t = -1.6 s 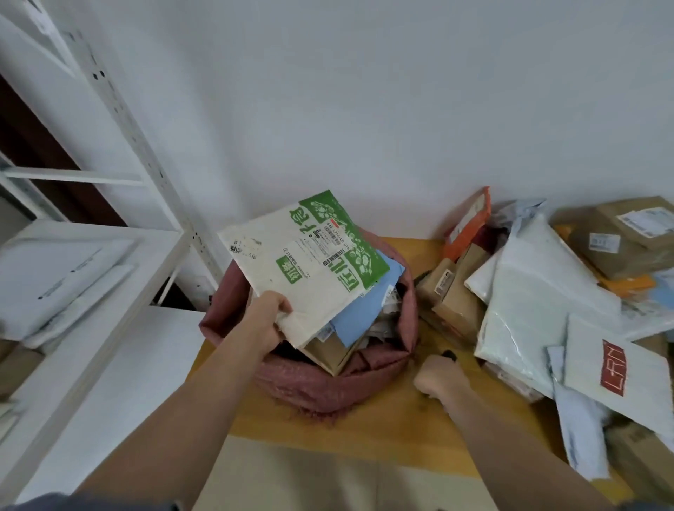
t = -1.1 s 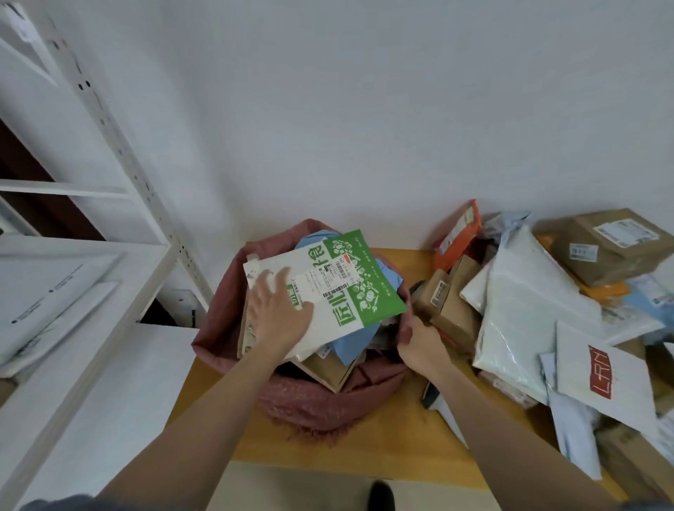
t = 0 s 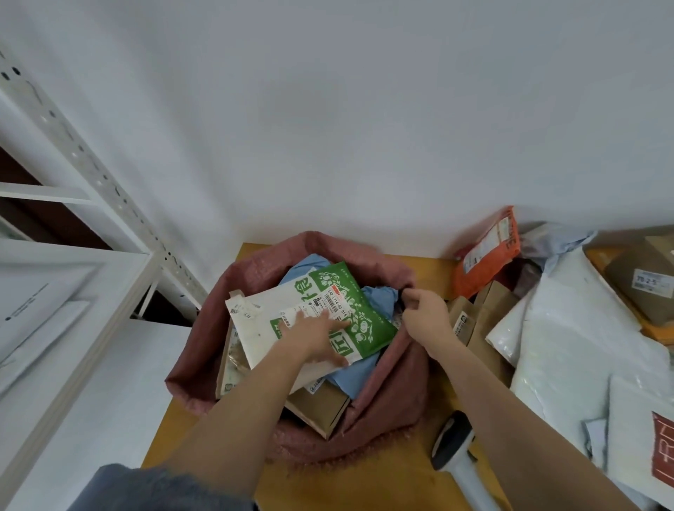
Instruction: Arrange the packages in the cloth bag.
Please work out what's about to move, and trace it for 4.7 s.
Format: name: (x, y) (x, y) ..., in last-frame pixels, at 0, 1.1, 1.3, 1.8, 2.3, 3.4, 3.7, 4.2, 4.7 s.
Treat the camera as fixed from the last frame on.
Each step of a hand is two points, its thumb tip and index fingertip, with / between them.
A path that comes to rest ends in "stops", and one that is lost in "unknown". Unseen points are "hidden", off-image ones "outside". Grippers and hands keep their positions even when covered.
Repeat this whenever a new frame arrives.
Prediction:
green and white mailer: (310, 322) (192, 327) stops
red woven cloth bag: (300, 350) (287, 350) (292, 348) (297, 349) (283, 307) (277, 291) (281, 312) (287, 313) (313, 279)
left hand: (348, 364)/(349, 318) (198, 349)/(170, 336) (197, 367)/(185, 375) (195, 357)/(196, 365) (161, 234)/(179, 249) (113, 224)/(132, 241) (164, 258)/(142, 265) (239, 273)/(225, 237) (170, 155)/(173, 157)
right hand: (414, 313)/(402, 302) (384, 321)/(395, 267) (387, 328)/(388, 287) (400, 322)/(396, 294) (384, 251)/(382, 200) (390, 212)/(419, 164) (405, 258)/(425, 224) (423, 259)/(424, 226) (443, 210)/(471, 141)

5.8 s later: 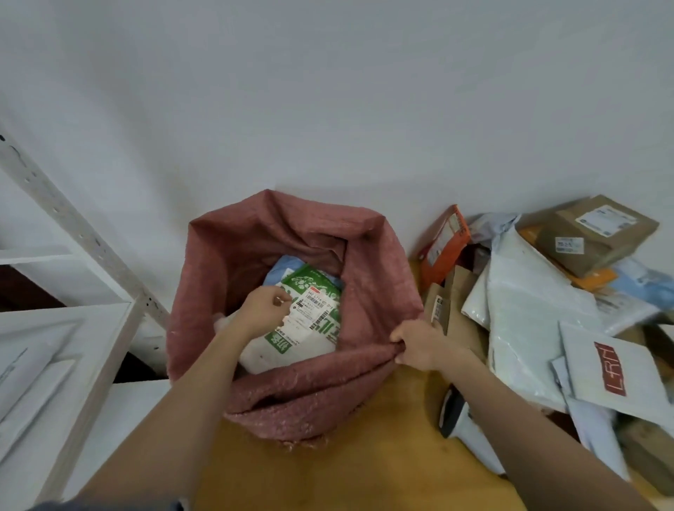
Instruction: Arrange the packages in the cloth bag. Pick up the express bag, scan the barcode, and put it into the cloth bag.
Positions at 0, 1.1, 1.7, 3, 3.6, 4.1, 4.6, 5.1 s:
red woven cloth bag: (295, 316) (269, 306) stops
handheld barcode scanner: (469, 430) (469, 430) (469, 430) (469, 430) (460, 438) (473, 380) (520, 308) (546, 289)
white envelope with red logo: (613, 372) (613, 372) (609, 371) (441, 332) (406, 334) (371, 296) (355, 286) (340, 291)
left hand: (287, 303)/(291, 303) (470, 354)/(476, 359) (509, 373)/(516, 378) (443, 351)/(437, 342) (401, 361)/(396, 348) (362, 331)/(360, 313) (349, 318)/(349, 302) (335, 320)/(334, 303)
right hand: (394, 355)/(388, 347) (553, 360)/(561, 325) (605, 398)/(597, 352) (501, 429)/(512, 442) (470, 475)/(471, 441) (487, 412)/(485, 400) (520, 335)/(527, 339) (549, 322)/(566, 322)

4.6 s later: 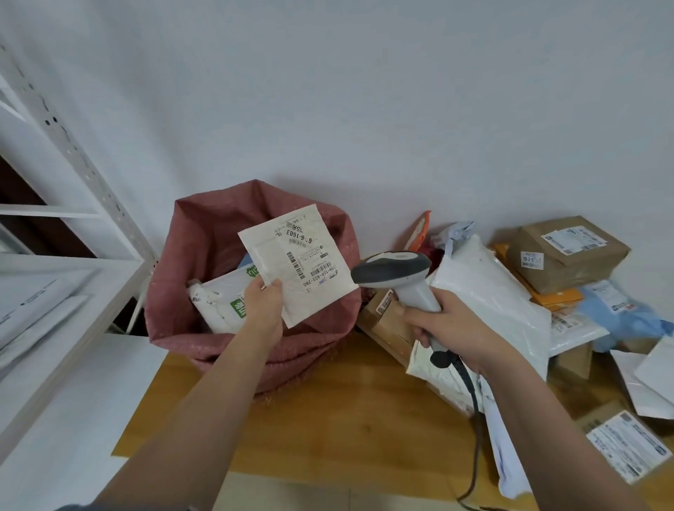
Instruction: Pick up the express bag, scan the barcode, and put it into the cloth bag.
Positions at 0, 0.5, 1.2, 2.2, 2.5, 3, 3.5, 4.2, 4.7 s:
handheld barcode scanner: (411, 290) (420, 271) (434, 278) outside outside outside (662, 382) (605, 333) (585, 334)
white envelope with red logo: (299, 263) (288, 266) (261, 276) (281, 275) stops
narrow pale gray plastic mailer: (503, 437) (503, 437) (503, 437) (503, 437) (519, 428) (498, 421) (485, 393) (488, 352) (503, 351)
left hand: (277, 284)/(283, 272) (267, 284)/(271, 271) (243, 278)/(219, 282) (561, 425)/(543, 413) (529, 438)/(480, 421) (518, 445)/(481, 437) (481, 414)/(486, 417) (496, 368)/(496, 361) (508, 328)/(527, 334)
right hand: (393, 307)/(401, 313) (402, 293)/(415, 294) (412, 296)/(423, 304) outside outside outside/(663, 437) (646, 405)/(629, 396) (581, 355)/(574, 348) (563, 356)/(556, 340)

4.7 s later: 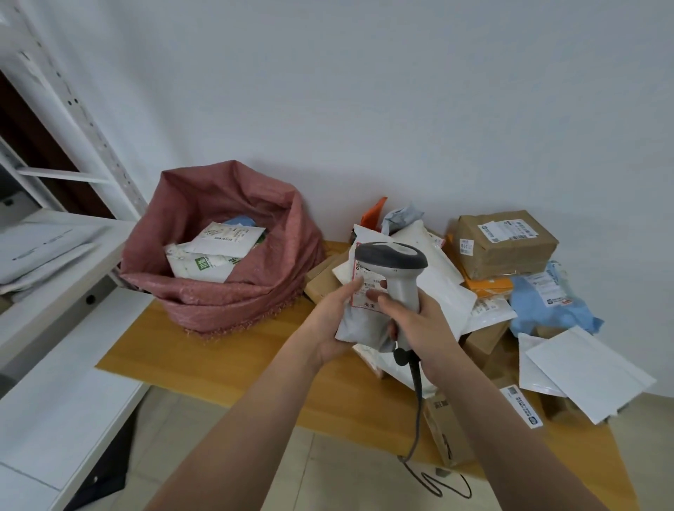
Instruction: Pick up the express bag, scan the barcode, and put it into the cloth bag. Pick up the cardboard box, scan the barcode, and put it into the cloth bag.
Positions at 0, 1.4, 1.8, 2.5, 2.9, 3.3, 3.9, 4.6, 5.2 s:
handheld barcode scanner: (398, 278) (311, 254) (313, 248) (422, 278) (437, 268) (429, 255) (431, 227) (487, 195) (480, 186)
narrow pale gray plastic mailer: (366, 300) (247, 277) (210, 239) (210, 254) stops
large glossy cream plastic mailer: (427, 306) (427, 306) (427, 306) (427, 306) (394, 309) (380, 317) (359, 287) (359, 162) (369, 197)
left hand: (360, 276)/(384, 287) (245, 289)/(246, 277) (197, 238)/(212, 241) (339, 300)/(337, 300) (348, 316)/(337, 316) (336, 301)/(329, 307) (309, 263)/(310, 264) (286, 182)/(290, 182) (298, 186)/(296, 179)
right hand: (376, 293)/(380, 283) (295, 277)/(309, 285) (292, 267)/(304, 278) (401, 291)/(402, 293) (419, 280)/(417, 279) (412, 271)/(411, 264) (409, 241)/(411, 234) (443, 195)/(460, 194) (456, 150)/(438, 186)

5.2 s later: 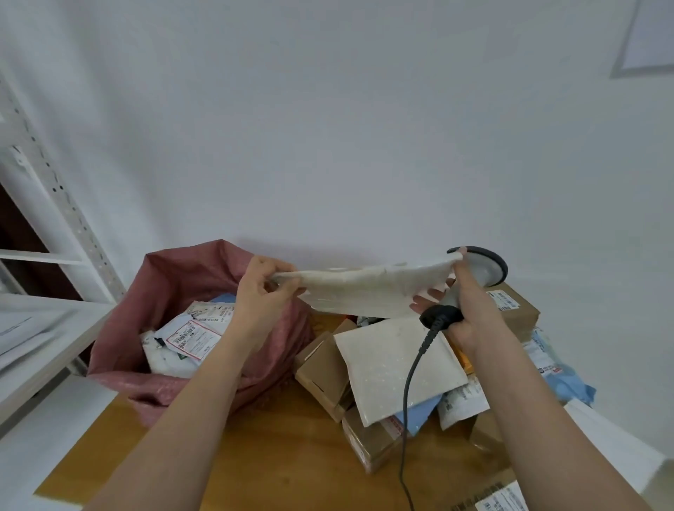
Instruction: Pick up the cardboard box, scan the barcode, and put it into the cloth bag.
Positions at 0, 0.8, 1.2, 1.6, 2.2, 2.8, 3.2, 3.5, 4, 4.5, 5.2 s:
handheld barcode scanner: (474, 276) (431, 256) (433, 265) (408, 287) (467, 309) (436, 341) (426, 365) (426, 349) (423, 305) (380, 281) (332, 281)
large glossy cream plastic mailer: (369, 287) (334, 312) (325, 279) (331, 269) (295, 275) (281, 283) (280, 291) (284, 292) (280, 290) (271, 280) (245, 300)
small white mailer labeled 3004: hidden (312, 297) (307, 302) (333, 305) (401, 310) (399, 483) stops
left hand: (301, 280)/(300, 275) (276, 324)/(286, 316) (274, 339)/(270, 300) (306, 338)/(302, 314) (282, 307)/(279, 308) (275, 315)/(270, 314) (272, 325)/(265, 324) (276, 327)/(270, 326) (294, 338)/(293, 329) (287, 341)/(277, 328) (248, 357)/(238, 339)
right hand: (450, 246)/(433, 274) (398, 300)/(398, 272) (406, 301)/(414, 274) (377, 315)/(389, 300) (435, 323)/(448, 321) (412, 359)/(419, 352) (404, 379)/(414, 374) (405, 368)/(411, 358) (403, 321)/(404, 316) (365, 300)/(365, 297) (319, 308)/(324, 302)

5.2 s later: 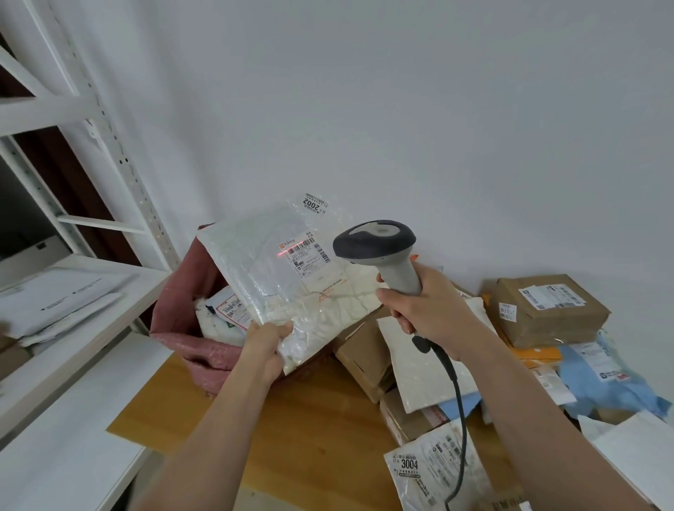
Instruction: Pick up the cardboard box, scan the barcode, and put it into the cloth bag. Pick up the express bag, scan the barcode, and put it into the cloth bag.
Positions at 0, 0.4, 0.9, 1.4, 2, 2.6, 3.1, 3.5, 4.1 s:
handheld barcode scanner: (390, 261) (356, 267) (334, 264) (361, 270) (384, 289) (446, 335) (454, 339) (428, 305) (371, 301)
large glossy cream plastic mailer: (292, 276) (273, 292) (265, 298) (226, 298) (256, 313) stops
small white mailer labeled 3004: (439, 469) (439, 469) (439, 469) (439, 469) (439, 469) (439, 469) (442, 462) (379, 362) (312, 317)
left hand: (295, 331)/(285, 314) (271, 338)/(265, 325) (253, 340)/(251, 330) (234, 316)/(210, 305) (298, 327)/(301, 317) (399, 441)/(386, 428) (398, 457)/(394, 443) (344, 383)/(349, 383) (297, 345)/(295, 343)
right hand: (373, 288)/(380, 283) (343, 295)/(350, 291) (319, 291)/(326, 289) (343, 293)/(351, 291) (369, 310)/(375, 306) (432, 353)/(435, 350) (441, 358)/(442, 353) (414, 328)/(415, 327) (358, 329)/(364, 325)

